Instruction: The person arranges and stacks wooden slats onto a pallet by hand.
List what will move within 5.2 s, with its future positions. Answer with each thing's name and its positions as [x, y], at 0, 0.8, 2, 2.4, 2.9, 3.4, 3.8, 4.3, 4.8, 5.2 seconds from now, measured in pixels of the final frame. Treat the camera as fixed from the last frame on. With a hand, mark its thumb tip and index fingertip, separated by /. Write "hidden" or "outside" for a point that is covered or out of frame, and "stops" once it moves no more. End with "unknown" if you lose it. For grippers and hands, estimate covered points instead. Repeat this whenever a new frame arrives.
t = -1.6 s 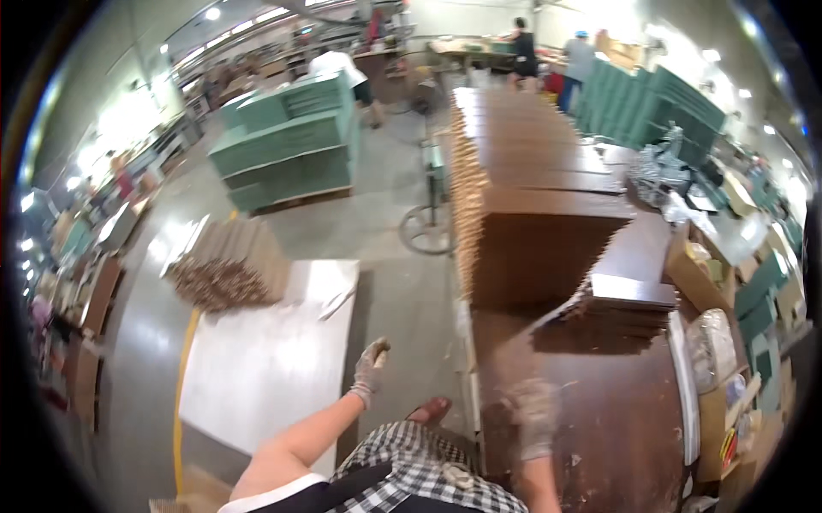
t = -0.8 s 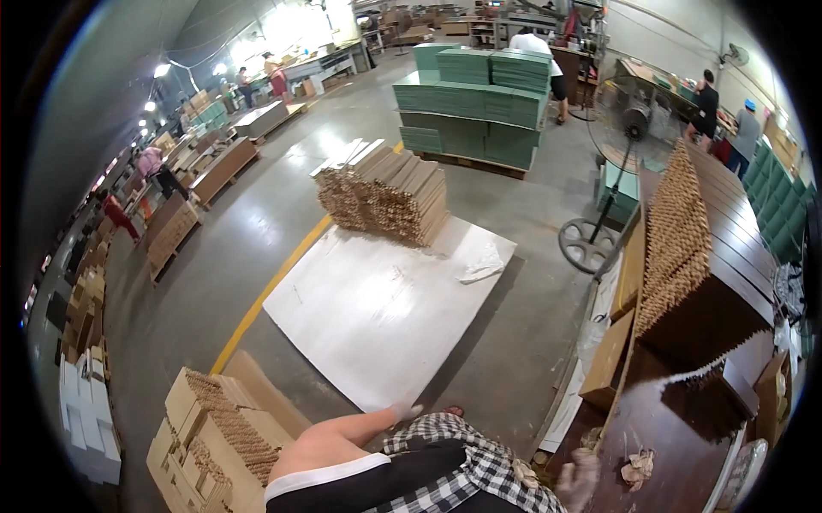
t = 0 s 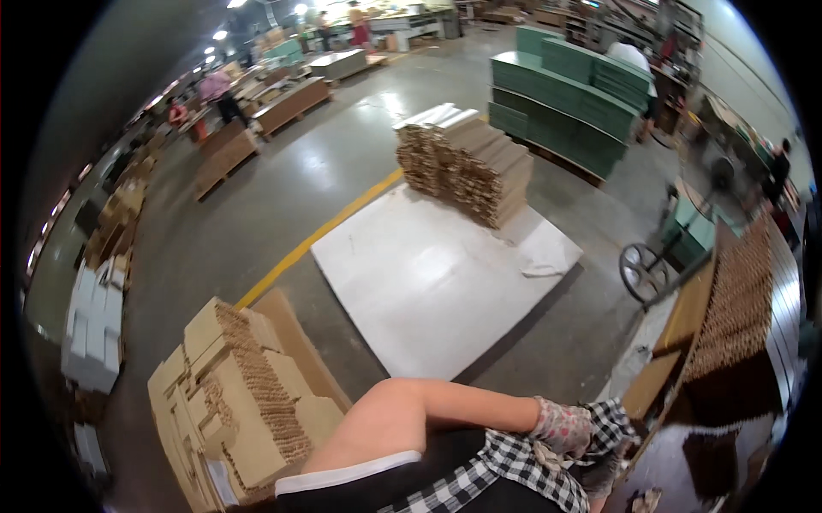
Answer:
left hand: [558, 456]/[567, 447] outside/[564, 486] [525, 491]/[541, 463] [526, 488]/[539, 465] [555, 481]/[555, 466] [572, 477]/[562, 468] [591, 463]/[573, 463] [605, 439]/[582, 453] [588, 426]/[594, 437] [582, 421]/[592, 436]
right hand: [619, 435]/[593, 420] [649, 483]/[653, 458] [618, 471]/[585, 482] [607, 476]/[579, 490] [622, 462]/[606, 458] [621, 460]/[610, 451] [624, 453]/[614, 444] [621, 454]/[612, 444] [612, 459]/[603, 449] [607, 454]/[600, 443]

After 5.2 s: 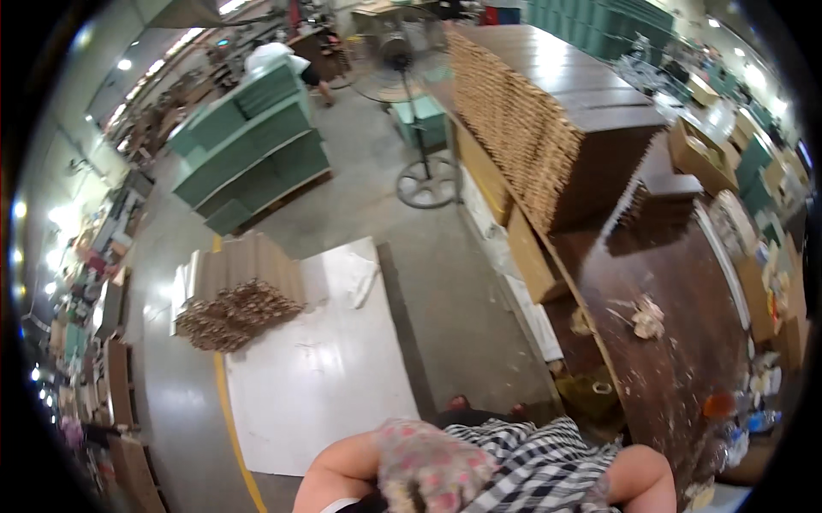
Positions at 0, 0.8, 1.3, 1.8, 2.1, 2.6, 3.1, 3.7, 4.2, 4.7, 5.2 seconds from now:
left hand: outside/[477, 508] [505, 359]/[509, 346] [552, 340]/[564, 339] [581, 370]/[585, 379] [569, 434]/[569, 446] [547, 504]/[542, 512] outside outside outside outside outside
right hand: [556, 389]/[539, 392] [627, 383]/[622, 374] [621, 358]/[620, 354] [580, 409]/[581, 405] [563, 450]/[563, 445] [495, 502]/[503, 501] outside/[439, 512] [401, 480]/[402, 480] [320, 498]/[324, 497] [277, 477]/[281, 476] [237, 490]/[241, 489]

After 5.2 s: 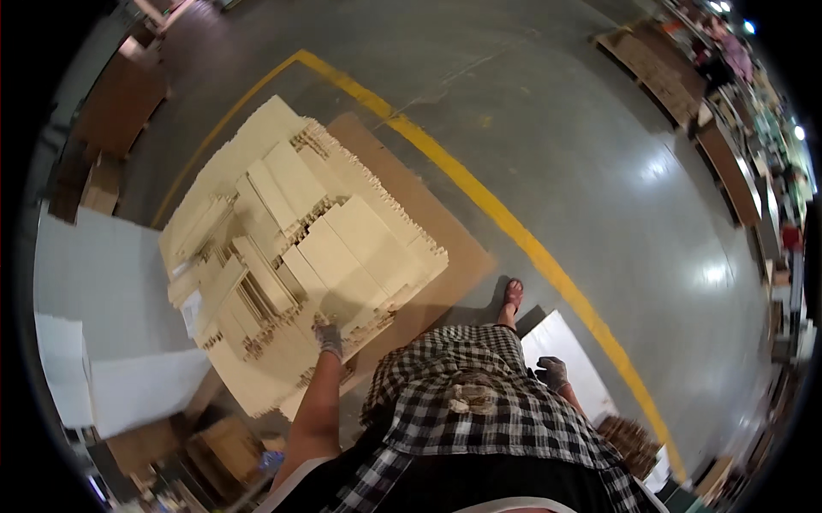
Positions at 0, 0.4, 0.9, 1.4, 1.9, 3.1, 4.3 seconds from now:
left hand: [331, 315]/[313, 312] [390, 350]/[369, 355] [407, 356]/[402, 361] [421, 289]/[398, 303] [434, 228]/[418, 251] [345, 246]/[332, 267] [357, 239]/[343, 264]
right hand: [541, 359]/[538, 357] [585, 258]/[581, 260] [531, 226]/[528, 231] [515, 172]/[514, 175] [519, 123]/[521, 127] [339, 126]/[337, 130] [221, 211]/[206, 208]

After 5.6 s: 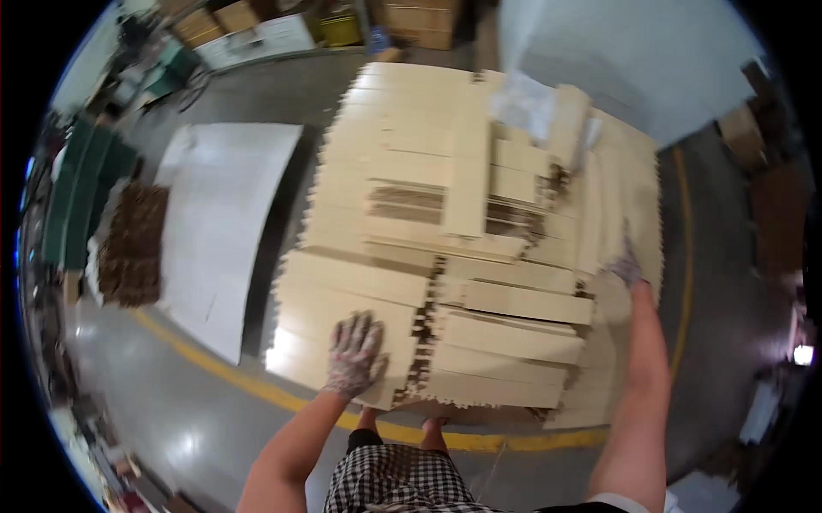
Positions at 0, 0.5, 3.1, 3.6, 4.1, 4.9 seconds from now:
single pale wooden slat: [613, 205] [611, 200] hidden hidden hidden [581, 374]
right hand: [601, 267]/[624, 224] [596, 252]/[623, 221] [598, 241]/[615, 217] unknown

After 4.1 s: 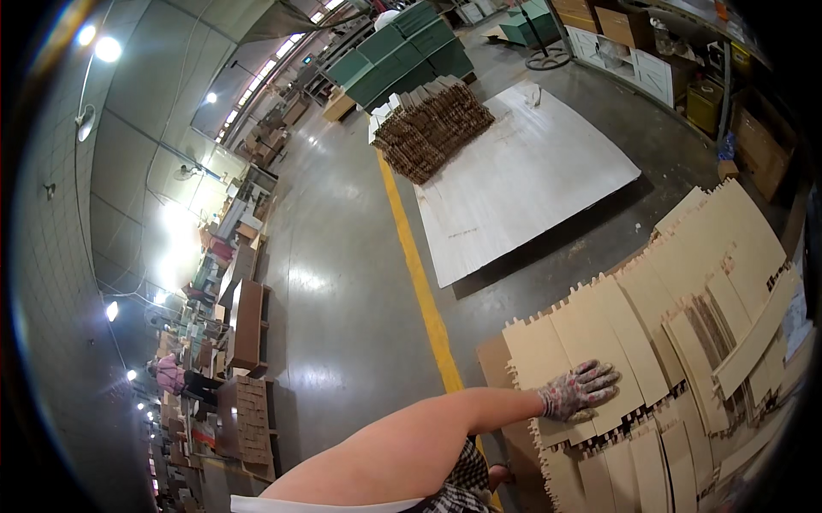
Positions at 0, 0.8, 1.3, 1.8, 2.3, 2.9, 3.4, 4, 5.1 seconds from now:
single pale wooden slat: hidden outside [524, 488] [558, 471] [558, 472] [559, 470] [560, 464] stops
left hand: [592, 414]/[615, 387] [587, 404]/[614, 379] [592, 396]/[616, 377] [590, 391]/[615, 374] stops

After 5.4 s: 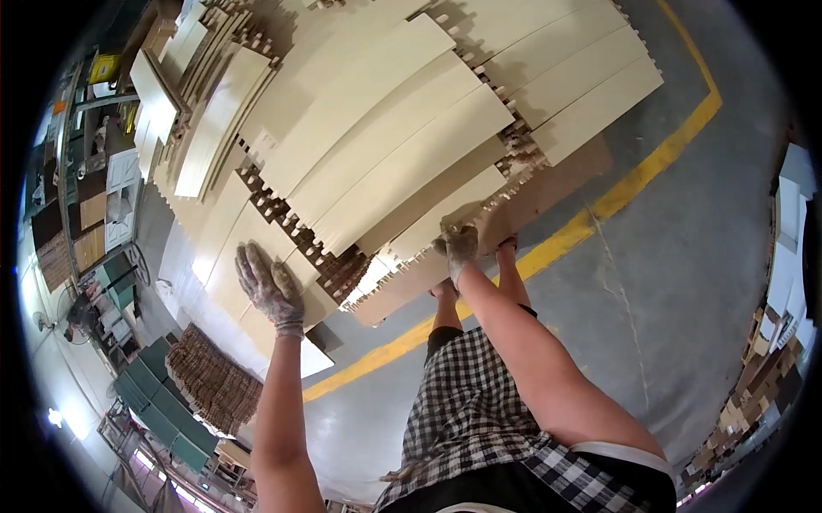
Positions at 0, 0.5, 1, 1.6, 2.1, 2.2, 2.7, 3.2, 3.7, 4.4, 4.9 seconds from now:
bunch of pale wooden slats: outside outside outside outside outside outside outside outside outside outside [414, 260]
left hand: [277, 264]/[250, 244] [275, 264]/[249, 244] [278, 264]/[250, 243] [293, 257]/[261, 240] [297, 251]/[267, 239] [298, 253]/[267, 240] [299, 258]/[266, 243] [297, 260]/[267, 244] [300, 259]/[268, 243] [296, 247]/[265, 236] [465, 303]/[436, 261]
right hand: [436, 223]/[445, 224] [414, 234]/[410, 247] [429, 225]/[440, 229] [467, 254]/[468, 255] outside [321, 2]/outside outside outside outside outside [477, 347]/[484, 253]

